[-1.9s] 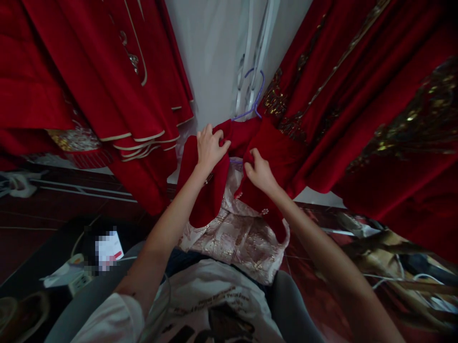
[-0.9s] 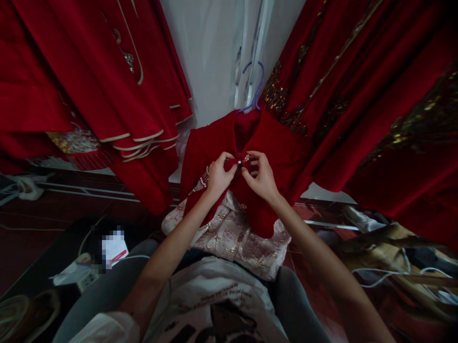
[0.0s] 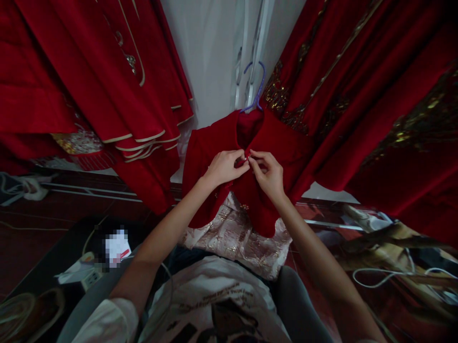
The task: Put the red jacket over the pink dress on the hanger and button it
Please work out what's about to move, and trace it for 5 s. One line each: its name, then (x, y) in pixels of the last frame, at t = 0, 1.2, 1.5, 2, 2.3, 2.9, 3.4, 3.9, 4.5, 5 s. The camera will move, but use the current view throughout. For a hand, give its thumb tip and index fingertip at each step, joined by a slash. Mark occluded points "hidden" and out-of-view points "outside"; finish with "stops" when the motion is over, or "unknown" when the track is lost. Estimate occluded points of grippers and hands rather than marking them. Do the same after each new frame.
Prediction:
left hand: (247, 164)/(244, 165) (248, 161)/(249, 162) (240, 163)/(247, 164) (223, 175)/(221, 168) (214, 168)/(213, 167) (216, 166)/(214, 166) (215, 164)/(215, 164) (216, 168)/(217, 164) (213, 171)/(216, 166) (217, 172)/(217, 167)
right hand: (253, 160)/(250, 154) (245, 172)/(251, 147) (250, 188)/(248, 166) (265, 181)/(261, 173) (239, 188)/(247, 173) (220, 172)/(218, 160) (219, 168)/(220, 166) stops

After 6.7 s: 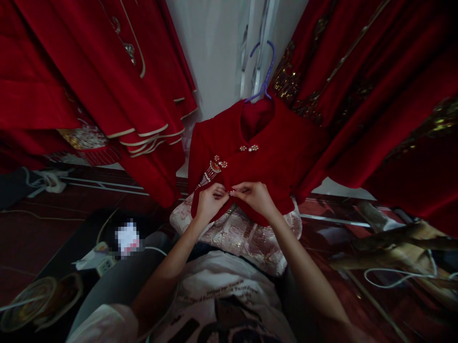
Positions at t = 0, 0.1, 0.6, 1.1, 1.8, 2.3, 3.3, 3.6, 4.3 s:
left hand: (226, 195)/(226, 192) (226, 195)/(226, 192) (228, 195)/(228, 191) (219, 191)/(219, 183) (228, 194)/(227, 194) (230, 195)/(228, 193) (224, 165)/(223, 165) (246, 156)/(247, 148) (255, 149)/(253, 147)
right hand: (233, 193)/(232, 189) (231, 191)/(230, 188) (233, 190)/(229, 187) (244, 183)/(240, 181) (235, 195)/(235, 192) (235, 195)/(234, 192) (240, 198)/(240, 196) (244, 202)/(245, 200) (264, 189)/(260, 186)

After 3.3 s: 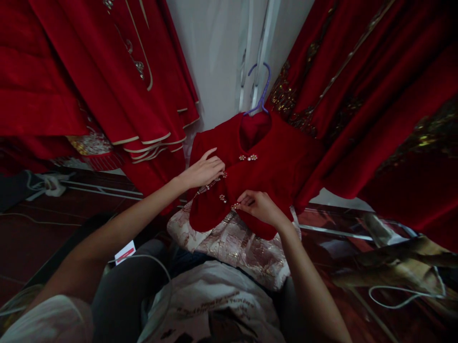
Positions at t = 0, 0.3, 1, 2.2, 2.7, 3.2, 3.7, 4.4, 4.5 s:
red jacket with pearl buttons: (248, 170) (249, 170) (250, 170) (246, 141) (249, 143) (183, 193) stops
pink brocade dress: (235, 242) (235, 242) (235, 242) (235, 242) (243, 211) (242, 211) (241, 210) (243, 225) (244, 228)
left hand: (222, 173)/(222, 172) (243, 165)/(245, 157) (253, 158)/(251, 156) (207, 147)/(210, 123) unknown
right hand: (238, 206)/(238, 204) (241, 209)/(242, 208) (260, 197)/(257, 194) (259, 155)/(289, 141) (315, 124)/(318, 143) unknown

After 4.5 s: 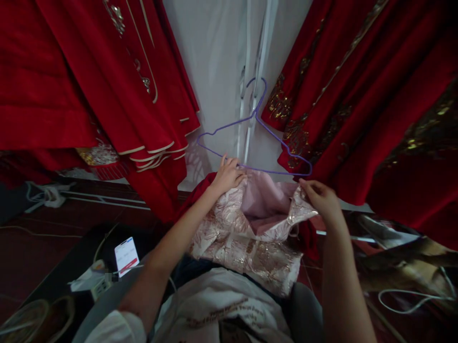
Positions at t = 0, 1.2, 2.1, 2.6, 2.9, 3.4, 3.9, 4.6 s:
pink brocade dress: (249, 232) (251, 223) (242, 215) stops
purple wire hanger: (255, 114) (264, 115) (264, 112) (265, 111) (265, 112) (262, 112) stops
left hand: (248, 175)/(245, 174) (245, 160)/(247, 165) (208, 132)/(210, 136) (188, 146)/(191, 151) (187, 145)/(190, 152) (199, 132)/(204, 144) unknown
right hand: (301, 179)/(301, 184) (305, 141)/(305, 140) (305, 138)/(304, 142) (303, 137)/(305, 140) (303, 137)/(305, 139) (297, 135)/(299, 145) (294, 137)/(297, 145) (292, 139)/(296, 144)

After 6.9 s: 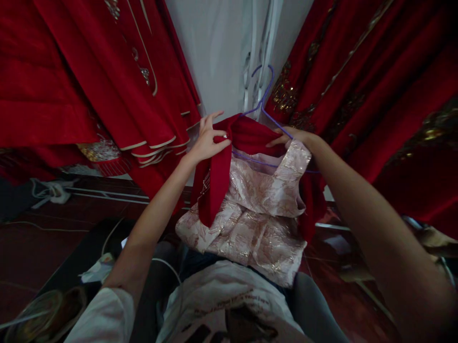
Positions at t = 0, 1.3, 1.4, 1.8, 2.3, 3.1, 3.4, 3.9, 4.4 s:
red jacket with pearl buttons: (243, 138) (259, 139) (259, 139) (260, 141) (257, 160) stops
left hand: (230, 143)/(228, 143) (231, 146)/(228, 146) (231, 147)/(228, 147) (230, 148)/(227, 147) (256, 171)/(256, 172) (249, 168)/(251, 163) (249, 168)/(252, 163) (254, 167)/(254, 163) (258, 166)/(255, 164)
right hand: (269, 146)/(275, 140) (321, 149)/(326, 133) (319, 149)/(326, 131) (320, 137)/(317, 144) (264, 167)/(263, 152) (256, 167)/(259, 157) (259, 163)/(261, 158) (260, 159)/(261, 154) (261, 161)/(260, 153)

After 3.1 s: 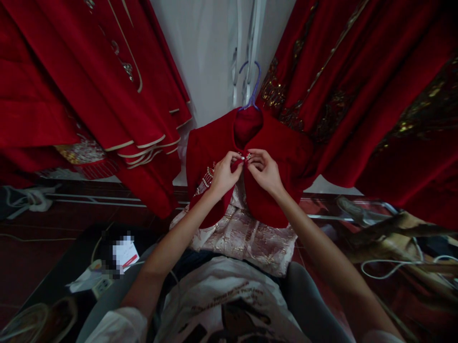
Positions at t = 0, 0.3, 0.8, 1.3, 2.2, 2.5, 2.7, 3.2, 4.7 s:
left hand: (240, 164)/(242, 159) (240, 164)/(243, 159) (245, 163)/(245, 159) (249, 162)/(246, 160) (242, 170)/(241, 171) (258, 191)/(249, 176) (263, 188)/(252, 169) (232, 187)/(228, 186) (211, 162)/(211, 166)
right hand: (247, 163)/(250, 153) (249, 159)/(251, 154) (250, 155)/(251, 150) (251, 156)/(251, 149) (257, 190)/(264, 170) (262, 185)/(268, 177) (268, 182)/(268, 178) (262, 186)/(260, 186) (221, 166)/(222, 163)

